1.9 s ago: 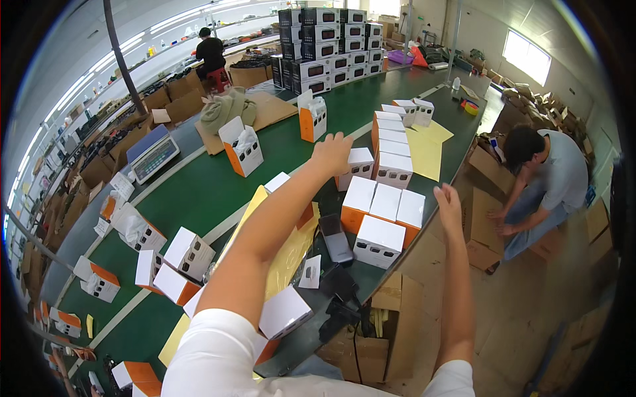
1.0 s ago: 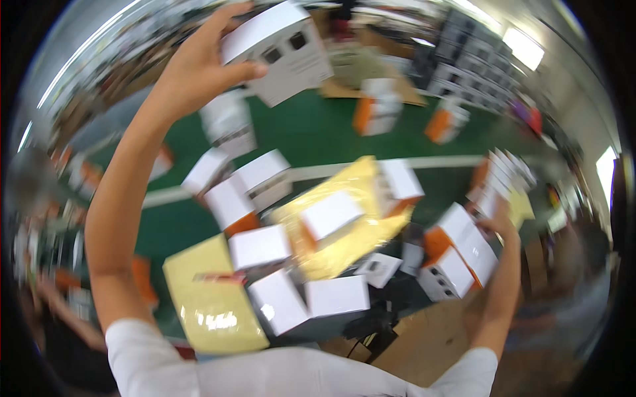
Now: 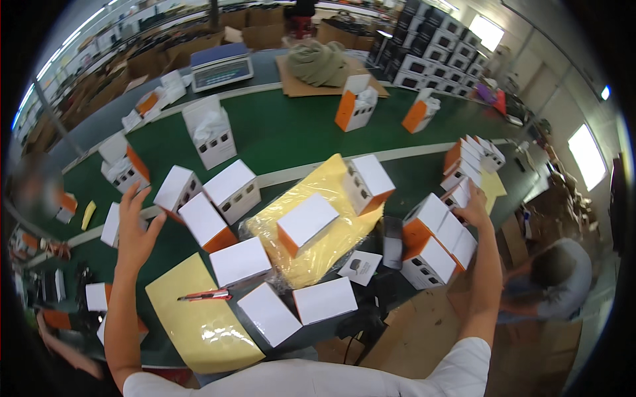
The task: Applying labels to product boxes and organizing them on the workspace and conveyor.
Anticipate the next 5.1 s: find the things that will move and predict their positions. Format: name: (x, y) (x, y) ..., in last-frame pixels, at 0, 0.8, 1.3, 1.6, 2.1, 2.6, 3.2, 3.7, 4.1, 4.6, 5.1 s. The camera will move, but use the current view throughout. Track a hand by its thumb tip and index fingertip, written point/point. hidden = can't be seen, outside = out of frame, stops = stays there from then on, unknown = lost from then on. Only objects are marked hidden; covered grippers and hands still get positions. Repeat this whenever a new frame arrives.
white and orange product box: (458, 196) (126, 249) (142, 276) stops
white and orange product box: (461, 176) (122, 171) (144, 244) stops
white and orange product box: (178, 191) (178, 191) (178, 191) (200, 190) (195, 165) (202, 168) (367, 82) (413, 182) (418, 182) stops
white and orange product box: (207, 222) (207, 222) (207, 222) (224, 214) (257, 208) (231, 223) (505, 172) (461, 224) (462, 228) (462, 228) hidden
white and orange product box: (233, 190) (233, 190) (233, 190) (246, 174) (238, 174) (217, 177) (540, 155) (483, 222) (481, 219) hidden hidden
left hand: (159, 218)/(147, 190) (132, 235)/(116, 203) (149, 190)/(148, 165) (213, 188)/(200, 166) (197, 169)/(189, 140) (203, 175)/(204, 140) (358, 88)/(360, 41) (408, 184)/(425, 165) (415, 166)/(434, 141) (176, 147)/(183, 109) (76, 220)/(68, 192)
right hand: (453, 213)/(472, 180) (172, 257)/(148, 122) (155, 266)/(171, 229) (226, 237)/(244, 202) (268, 214)/(253, 187) (242, 225)/(226, 195) (517, 192)/(532, 165) (465, 236)/(477, 227) (467, 195)/(486, 162) (455, 188)/(472, 164) (461, 186)/(469, 156)

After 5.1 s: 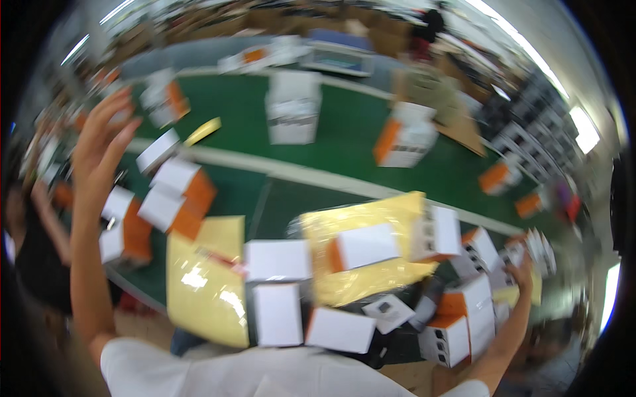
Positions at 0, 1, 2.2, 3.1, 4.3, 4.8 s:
white and orange product box: (510, 266) (295, 160) (235, 189) stops
white and orange product box: (517, 249) (295, 107) (229, 153) stops
white and orange product box: (125, 241) (125, 241) (131, 194) stops
white and orange product box: (121, 205) (121, 205) (123, 166) (132, 163) stops
red utility knife: (223, 262) (223, 262) (223, 262) (216, 268) (217, 271) (225, 278)
left hand: (125, 133)/(128, 102) (121, 257)/(104, 218) (140, 215)/(114, 188) (201, 281)/(207, 250) (199, 284)/(208, 254) (172, 232)/(162, 201)
right hand: (504, 271)/(524, 245) (302, 164)/(313, 77) (201, 228)/(199, 214) (220, 271)/(216, 263) (211, 271)/(214, 269) (215, 276)/(220, 274)

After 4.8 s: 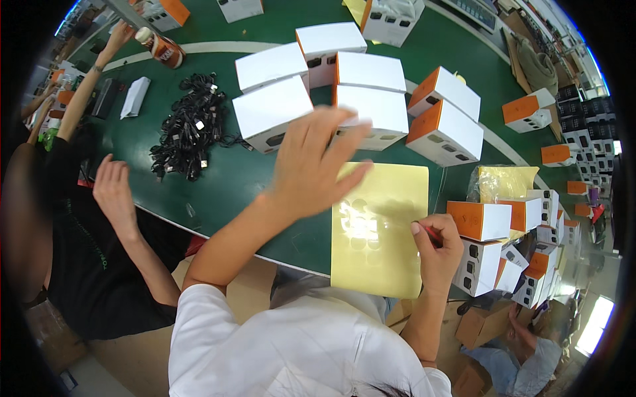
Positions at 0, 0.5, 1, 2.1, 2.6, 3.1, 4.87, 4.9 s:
white and orange product box: (373, 117) (371, 133) (380, 209) (362, 234) (338, 197) (298, 164) stops
red utility knife: (432, 232) (431, 248) (442, 246) (401, 259) (444, 223) (395, 207) (388, 207) (388, 207)
left hand: (365, 177)/(373, 137) (352, 161)/(369, 136) (365, 225)/(382, 195) (357, 249)/(369, 218) (324, 223)/(330, 197) (358, 226)/(367, 191) (358, 223)/(368, 180) (359, 224)/(369, 180)
right hand: (412, 228)/(421, 226) (408, 242)/(418, 240) (413, 239)/(426, 234) (375, 243)/(376, 228) (429, 229)/(428, 207) (396, 209)/(388, 198) (376, 208)/(382, 203) (376, 207)/(382, 203)

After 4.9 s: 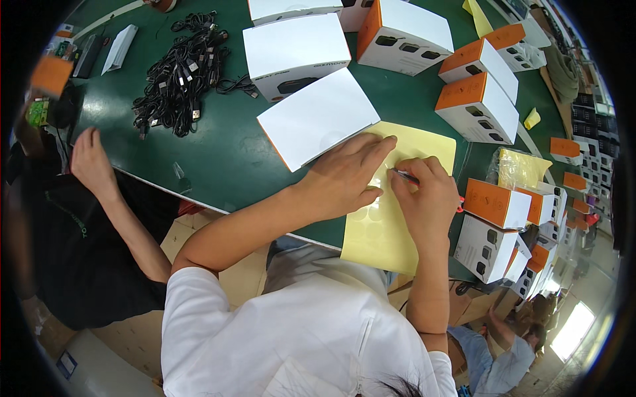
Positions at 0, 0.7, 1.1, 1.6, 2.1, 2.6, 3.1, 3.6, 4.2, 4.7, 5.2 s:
white and orange product box: (318, 118) (327, 113) (340, 163) (363, 183) (355, 188) (257, 159) (194, 136) stops
white and orange product box: (296, 54) (296, 54) (296, 54) (296, 54) (296, 54) (296, 54) (296, 54) (284, 76) (352, 90) stops
red utility knife: (409, 178) (459, 213) (455, 247) (443, 243) (435, 230) (441, 205) (430, 208) (431, 220) (452, 223) (427, 194) (429, 190)
left hand: (375, 192)/(392, 145) (326, 138)/(333, 99) (301, 157)/(306, 108) (315, 163)/(336, 143) (311, 167)/(333, 147) (260, 183)/(258, 155) (343, 79)/(311, 37) (320, 92)/(278, 33) (333, 118)/(381, 101) (392, 204)/(416, 154) (390, 206)/(406, 167)
right hand: (395, 176)/(402, 172) (437, 204)/(444, 203) (431, 243)/(443, 239) (413, 239)/(422, 232) (392, 230)/(432, 222) (426, 210)/(439, 199) (427, 211)/(425, 194) (425, 225)/(425, 208) (446, 220)/(446, 210) (424, 193)/(423, 187) (422, 189)/(423, 184)

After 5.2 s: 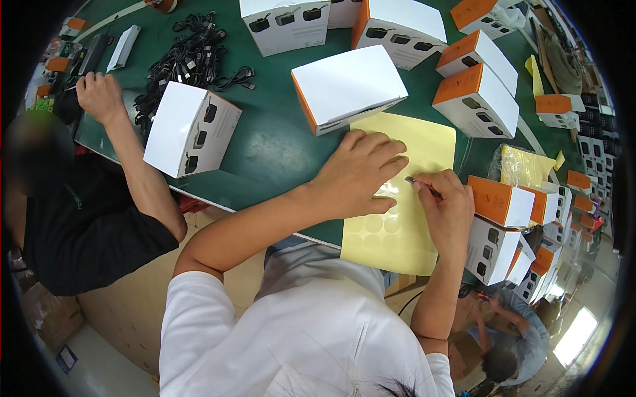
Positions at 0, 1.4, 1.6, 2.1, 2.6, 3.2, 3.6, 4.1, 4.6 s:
white and orange product box: (349, 89) (350, 87) (356, 105) (389, 180) (384, 187) (382, 193) (376, 202) (379, 216) (382, 215)
red utility knife: (427, 187) (456, 222) (458, 228) (453, 211) (444, 204) (435, 200) (477, 207) (433, 234) (441, 226)
left hand: (387, 203)/(403, 163) (335, 116)/(345, 79) (342, 133)/(359, 103) (378, 205)/(396, 176) (381, 212)/(397, 181) (371, 216)/(388, 185) (362, 215)/(379, 183) (367, 230)/(387, 197) (371, 236)/(392, 208)
right hand: (420, 186)/(421, 181) (434, 214)/(442, 213) (432, 219)/(443, 217) (417, 202)/(432, 199) (423, 197)/(440, 197) (411, 199)/(447, 198) (427, 198)/(456, 189) (400, 224)/(410, 207) (396, 227)/(407, 208)

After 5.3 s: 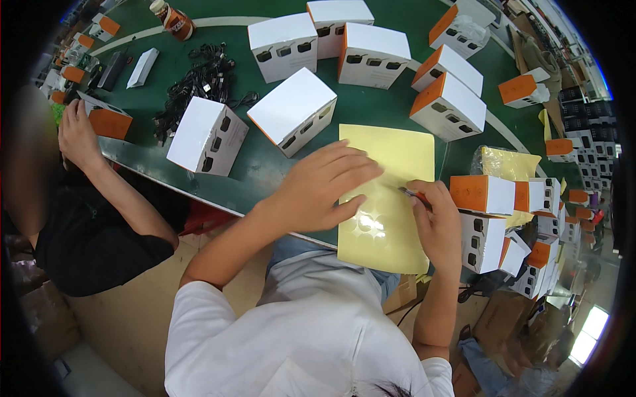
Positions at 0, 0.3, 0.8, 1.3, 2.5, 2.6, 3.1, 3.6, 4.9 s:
white and orange product box: (292, 111) (292, 111) (292, 111) (292, 111) (341, 168) (345, 171) (350, 178) (353, 186) (265, 106)
red utility knife: (419, 198) (394, 188) (390, 191) (398, 194) (436, 236) (431, 230) (415, 219) (407, 207) (385, 173)
yellow sheet of clear round stickers: (386, 198) (385, 198) (386, 197) (386, 196) (403, 200) (403, 200) (403, 200) (403, 200) (394, 191)
left hand: (361, 209)/(376, 177) (364, 209)/(381, 172) (365, 211)/(381, 175) (367, 209)/(382, 170) (299, 150)/(315, 125) (304, 154)/(320, 129) (311, 160)/(325, 136) (306, 171)/(324, 147) (364, 200)/(390, 150)
right hand: (416, 201)/(412, 186) (398, 193)/(391, 184) (393, 196)/(389, 188) (383, 195)/(389, 190) (406, 231)/(415, 226) (403, 225)/(411, 222) (383, 214)/(407, 206) (363, 215)/(398, 197) (386, 179)/(380, 170)

